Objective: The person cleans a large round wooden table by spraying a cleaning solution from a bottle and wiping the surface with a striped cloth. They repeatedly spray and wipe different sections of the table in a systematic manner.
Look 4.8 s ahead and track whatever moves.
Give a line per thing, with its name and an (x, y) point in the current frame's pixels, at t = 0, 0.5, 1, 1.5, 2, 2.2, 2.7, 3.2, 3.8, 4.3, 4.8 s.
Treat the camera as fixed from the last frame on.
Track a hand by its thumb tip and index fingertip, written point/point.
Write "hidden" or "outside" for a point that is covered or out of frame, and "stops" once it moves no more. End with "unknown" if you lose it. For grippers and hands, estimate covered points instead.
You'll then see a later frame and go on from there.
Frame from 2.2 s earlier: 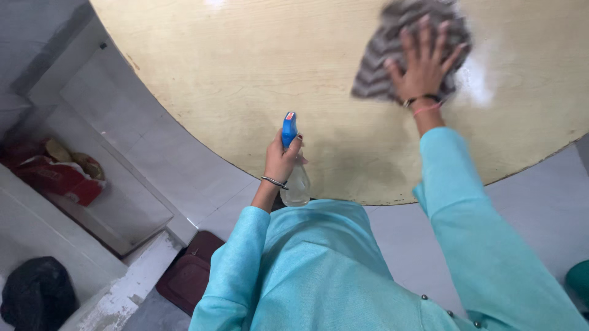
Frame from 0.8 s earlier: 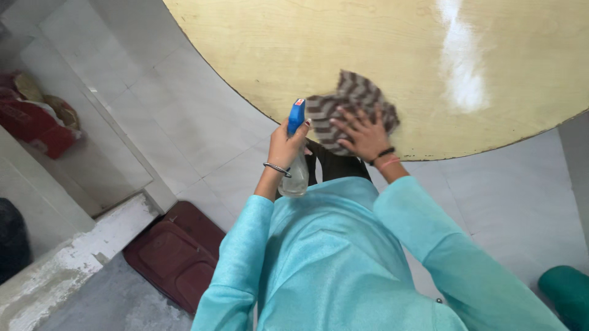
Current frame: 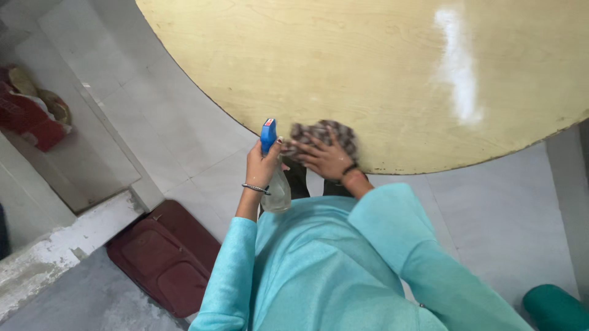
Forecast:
clear spray bottle with blue nozzle: (272, 165) (329, 173) (373, 166) (373, 174) (350, 165) (343, 164) (320, 163) (309, 152) (300, 165) (308, 177) (339, 173)
brown zigzag-striped cloth: (322, 143) (401, 56) (480, 119) (407, 156) (477, 65) (389, 136) (431, 16) (305, 105) (336, 52) (395, 128) (342, 108)
left hand: (280, 140)/(280, 142) (341, 148)/(335, 144) (390, 143)/(379, 148) (384, 147)/(372, 145) (360, 139)/(352, 137) (350, 137)/(336, 131) (328, 136)/(317, 133) (317, 130)/(305, 125) (302, 142)/(296, 139) (310, 152)/(305, 156) (348, 151)/(339, 151)
right hand: (306, 164)/(301, 152) (365, 70)/(370, 45) (448, 134)/(451, 113) (375, 178)/(368, 165) (449, 73)/(460, 48) (367, 151)/(365, 130) (394, 23)/outside (297, 128)/(284, 114) (315, 74)/(311, 48) (377, 148)/(374, 130) (330, 140)/(319, 123)

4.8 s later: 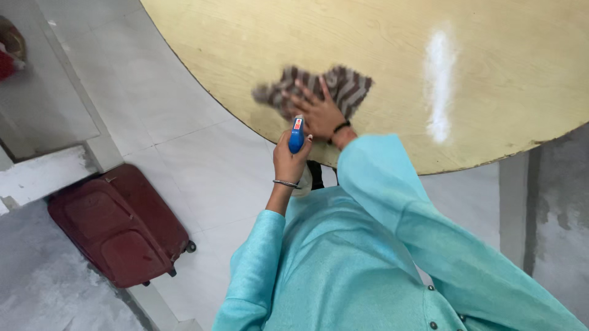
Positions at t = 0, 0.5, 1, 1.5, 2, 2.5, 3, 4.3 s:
clear spray bottle with blue nozzle: (298, 157) (370, 164) (406, 173) (425, 170) (430, 147) (441, 119) (446, 100) outside
brown zigzag-striped cloth: (316, 94) (505, 78) (439, 148) (445, 110) outside (445, 119) outside (582, 68)
left hand: (311, 137)/(302, 135) (395, 154)/(381, 149) (422, 169)/(412, 156) (440, 161)/(425, 149) (443, 137)/(430, 128) (460, 108)/(449, 100) (467, 94)/(452, 85) outside
right hand: (298, 124)/(290, 105) (477, 72)/(493, 52) (429, 169)/(422, 154) (413, 130)/(414, 106) (551, 70)/(566, 46) (431, 139)/(423, 130) outside (563, 96)/(550, 80)

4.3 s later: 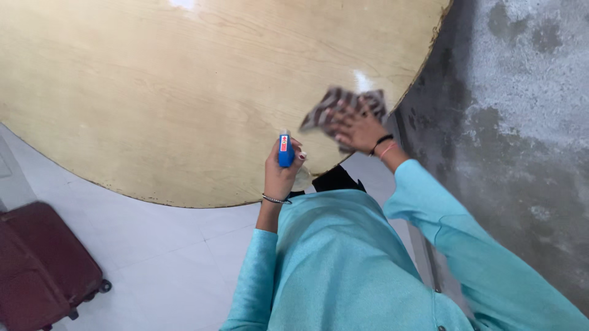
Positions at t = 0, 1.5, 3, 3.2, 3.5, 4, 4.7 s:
clear spray bottle with blue nozzle: (293, 161) (269, 99) outside outside outside outside outside
brown zigzag-striped cloth: (347, 115) (306, 49) outside outside outside outside outside
left hand: (304, 153)/(298, 146) (282, 86)/(273, 81) outside outside outside outside outside
right hand: (338, 137)/(329, 125) (303, 71)/(295, 60) outside outside outside outside outside

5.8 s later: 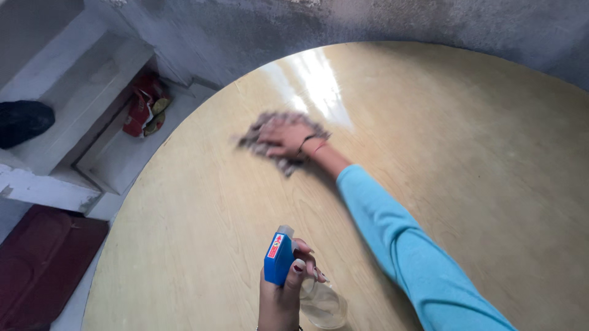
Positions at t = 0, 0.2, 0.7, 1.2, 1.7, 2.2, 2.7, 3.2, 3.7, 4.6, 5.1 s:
clear spray bottle with blue nozzle: (300, 278) (287, 284) (274, 313) (314, 309) outside outside outside outside outside outside outside
brown zigzag-striped cloth: (283, 140) (420, 69) (307, 127) (401, 112) (435, 158) (398, 200) (582, 237) (452, 218) outside outside outside
left hand: (298, 262)/(307, 251) (286, 266)/(297, 257) (271, 287)/(282, 280) (315, 275)/(324, 275) (326, 315)/(329, 312) (367, 323)/(367, 321) outside outside outside outside outside
right hand: (271, 153)/(264, 136) (390, 73)/(402, 53) (282, 145)/(281, 123) (373, 128)/(377, 104) (390, 162)/(404, 135) (383, 220)/(376, 193) (517, 227)/(547, 203) (420, 235)/(424, 201) outside outside outside

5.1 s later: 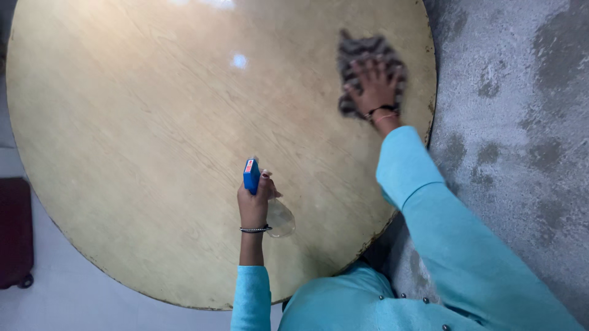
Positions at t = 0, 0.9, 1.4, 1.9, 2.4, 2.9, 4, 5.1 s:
clear spray bottle with blue nozzle: (264, 197) (239, 224) (218, 219) (142, 211) (82, 177) (44, 147) (43, 191) (87, 234)
brown zigzag-striped cloth: (371, 75) (373, 99) (266, 223) (240, 104) (163, 65) (93, 40) (73, 114) (167, 109)
left hand: (263, 172)/(268, 173) (237, 198)/(243, 201) (215, 192)/(222, 195) (140, 186)/(152, 188) (69, 153)/(87, 155) (27, 125)/(48, 127) (28, 172)/(46, 173) (77, 214)/(93, 212)
right hand: (345, 94)/(353, 68) (346, 119)/(351, 94) (259, 240)/(247, 227) (218, 123)/(217, 102) (163, 76)/(155, 57) (84, 64)/(73, 48) (81, 125)/(66, 112) (161, 128)/(159, 107)

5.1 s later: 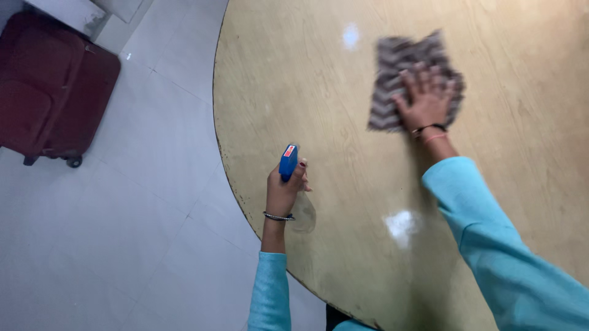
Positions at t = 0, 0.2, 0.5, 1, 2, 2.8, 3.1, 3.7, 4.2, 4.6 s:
clear spray bottle with blue nozzle: (294, 188) (295, 198) (333, 218) (372, 264) outside (286, 277) (281, 256) (289, 272) (280, 276) (254, 282)
brown zigzag-striped cloth: (415, 85) (445, 108) (342, 247) (510, 184) (505, 295) (394, 196) (326, 253) (346, 243) (452, 293) (301, 232)
left hand: (302, 162)/(304, 164) (306, 172)/(308, 175) (348, 196)/(345, 198) (394, 246)/(386, 246) (405, 329)/(395, 323) (319, 262)/(303, 255) (312, 241)/(298, 234) (326, 262)/(310, 250) (312, 262)/(304, 253) (283, 265)/(279, 255)
right hand: (391, 101)/(401, 76) (393, 123)/(407, 96) (331, 277)/(320, 254) (475, 189)/(497, 170) (455, 286)/(483, 272) (353, 199)/(371, 179) (302, 264)/(307, 243) (309, 251)/(326, 232) (425, 275)/(451, 273) (282, 241)/(287, 215)

